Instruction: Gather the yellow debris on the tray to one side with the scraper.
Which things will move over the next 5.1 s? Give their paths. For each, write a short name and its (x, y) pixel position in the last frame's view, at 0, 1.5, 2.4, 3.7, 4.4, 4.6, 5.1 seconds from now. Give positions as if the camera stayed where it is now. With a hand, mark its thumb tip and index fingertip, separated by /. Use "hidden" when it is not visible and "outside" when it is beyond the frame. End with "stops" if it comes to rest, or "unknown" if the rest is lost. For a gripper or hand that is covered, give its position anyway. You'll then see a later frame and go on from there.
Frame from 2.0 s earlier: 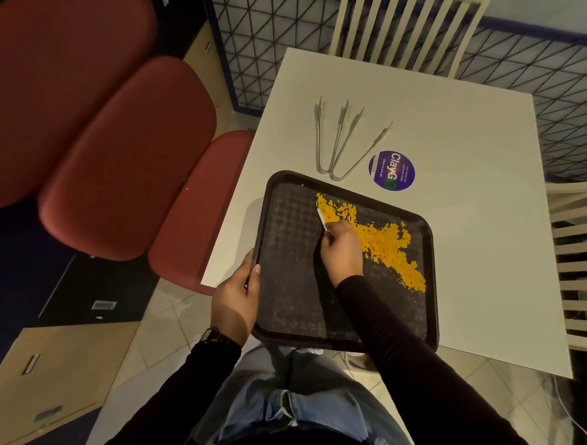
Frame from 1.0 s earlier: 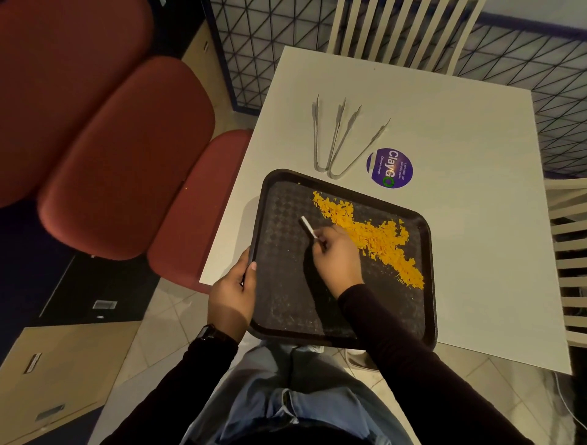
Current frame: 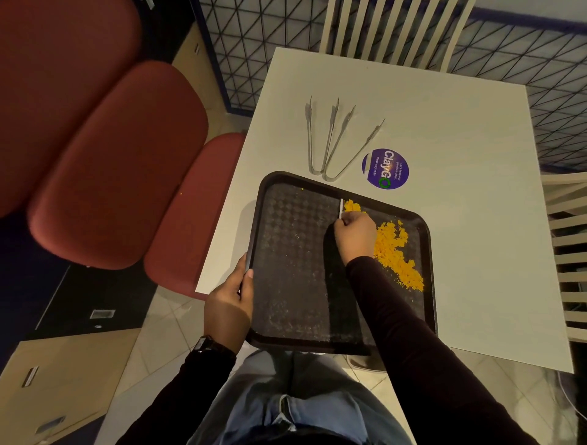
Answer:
small white scraper: (341, 211) (310, 199) (310, 228) (360, 218) (362, 245) (354, 269) (372, 250)
right hand: (342, 221)/(339, 223) (310, 209)/(310, 209) (313, 239)/(310, 232) (357, 229)/(353, 228) (367, 257)/(363, 249) (362, 283)/(358, 273) (385, 261)/(378, 255)

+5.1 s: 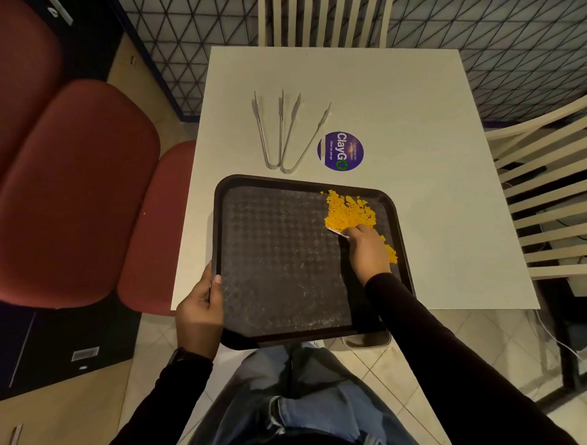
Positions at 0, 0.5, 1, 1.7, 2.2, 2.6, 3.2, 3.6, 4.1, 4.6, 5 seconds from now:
small white scraper: (338, 232) (378, 281) (370, 244) (369, 258) (359, 216) (365, 252) (369, 289) (364, 254) (382, 282) (370, 255) (357, 249)
left hand: (219, 281)/(214, 262) (218, 277)/(213, 261) (216, 288)/(214, 287) (216, 288)/(210, 276) (216, 286)/(210, 271) (216, 284)/(211, 269) (216, 288)/(212, 277) (216, 292)/(211, 281) stops
right hand: (352, 240)/(345, 236) (392, 287)/(382, 280) (381, 248)/(374, 245) (381, 264)/(375, 263) (355, 220)/(356, 217) (367, 256)/(366, 254) (380, 303)/(375, 293) (374, 264)/(369, 258) (391, 294)/(387, 290) (381, 262)/(376, 260) (367, 257)/(361, 256)

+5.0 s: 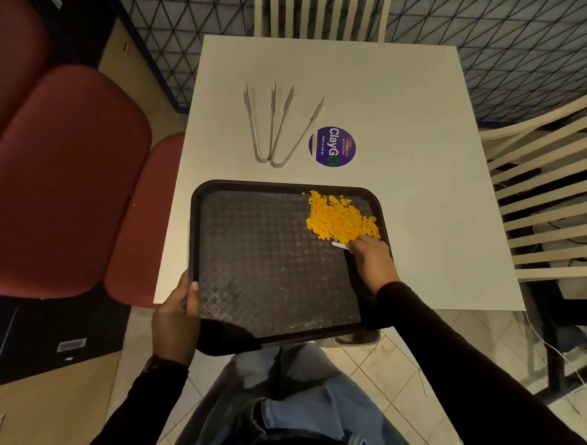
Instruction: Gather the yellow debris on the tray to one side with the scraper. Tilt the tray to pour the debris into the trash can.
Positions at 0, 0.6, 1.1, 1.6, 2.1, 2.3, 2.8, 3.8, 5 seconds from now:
dark brown plastic tray: (291, 261) (299, 285) (329, 348) outside outside outside (412, 423) (394, 391) (384, 368)
small white scraper: (344, 246) (358, 252) (378, 311) (418, 399) (441, 414) (425, 411) (402, 368) (375, 341) hidden
pile of yellow debris: (339, 219) (344, 230) (351, 292) (385, 388) (413, 423) (404, 426) (388, 380) (369, 350) (357, 343)
left hand: (196, 288)/(192, 274) (214, 309)/(212, 296) (286, 409)/(280, 398) outside outside outside outside (340, 431)/(336, 417) (334, 410)/(331, 402)
right hand: (354, 254)/(349, 253) (350, 281)/(353, 288) (374, 387)/(394, 359) outside outside outside (466, 441)/(458, 436) (439, 398)/(434, 391) (423, 361)/(418, 351)

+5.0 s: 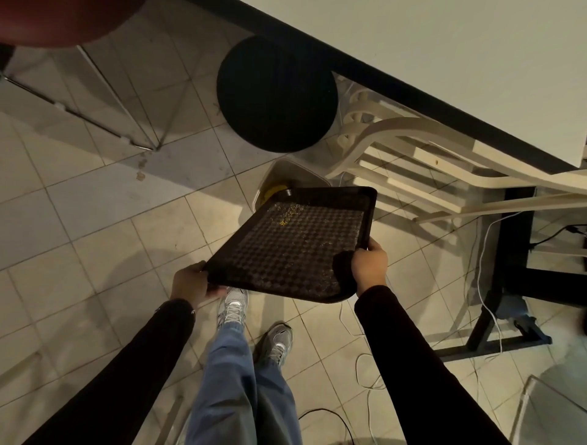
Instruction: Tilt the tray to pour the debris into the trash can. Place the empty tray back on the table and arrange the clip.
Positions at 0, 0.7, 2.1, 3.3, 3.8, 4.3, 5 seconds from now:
dark brown plastic tray: (298, 243) (297, 238) (293, 242) outside (408, 154) (310, 37) outside
left hand: (207, 274)/(210, 267) (216, 288)/(225, 282) (203, 276)/(208, 276) unknown
right hand: (356, 248)/(354, 237) (353, 229)/(350, 224) (350, 236)/(350, 238) unknown

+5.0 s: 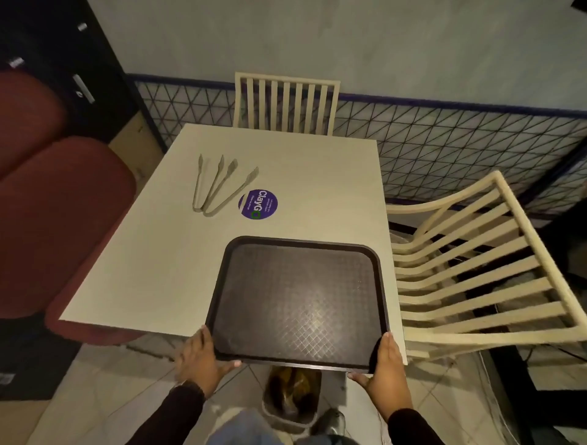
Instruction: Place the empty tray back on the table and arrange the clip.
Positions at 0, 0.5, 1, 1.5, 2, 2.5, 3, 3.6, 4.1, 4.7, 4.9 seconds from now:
dark brown plastic tray: (300, 300) (309, 240) (313, 189) (317, 170) (316, 164) stops
metal tongs: (205, 184) (205, 184) (205, 184) (205, 184) (205, 184) (205, 184) (205, 184) (205, 182) (209, 186) (271, 174) (280, 175)
metal tongs: (227, 190) (227, 190) (227, 190) (227, 190) (227, 190) (227, 190) (225, 188) (232, 201) (253, 208) (335, 157) (339, 166)
left hand: (243, 356)/(203, 322) (259, 272)/(229, 248) (273, 211)/(250, 195) (277, 190)/(257, 175) (275, 180)/(259, 167) (214, 185)/(219, 195) (174, 198)/(179, 196) (184, 195)/(184, 190) (197, 193)/(198, 189) (263, 175)/(263, 176) (287, 195)/(279, 192)
right hand: (347, 369)/(387, 330) (351, 284)/(381, 260) (349, 221)/(368, 203) (349, 198)/(369, 180) (350, 178)/(370, 166) (252, 196)/(253, 202) (216, 198)/(222, 209) (226, 216)/(234, 208) (250, 220)/(255, 217) (335, 168)/(339, 165) (340, 180)/(345, 174)

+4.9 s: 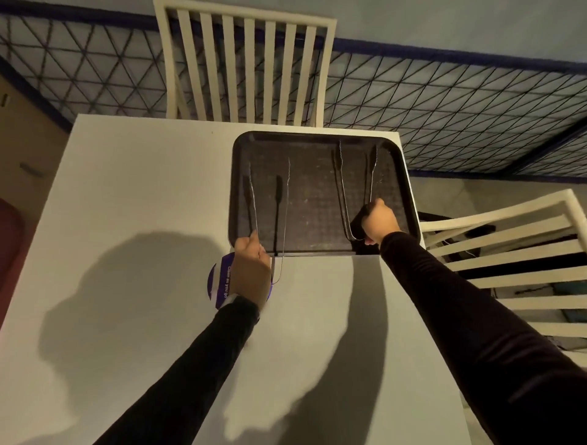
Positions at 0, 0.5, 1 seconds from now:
metal tongs: (270, 222) (282, 199) hidden
left hand: (293, 276)/(276, 265) (270, 216)/(267, 208) unknown

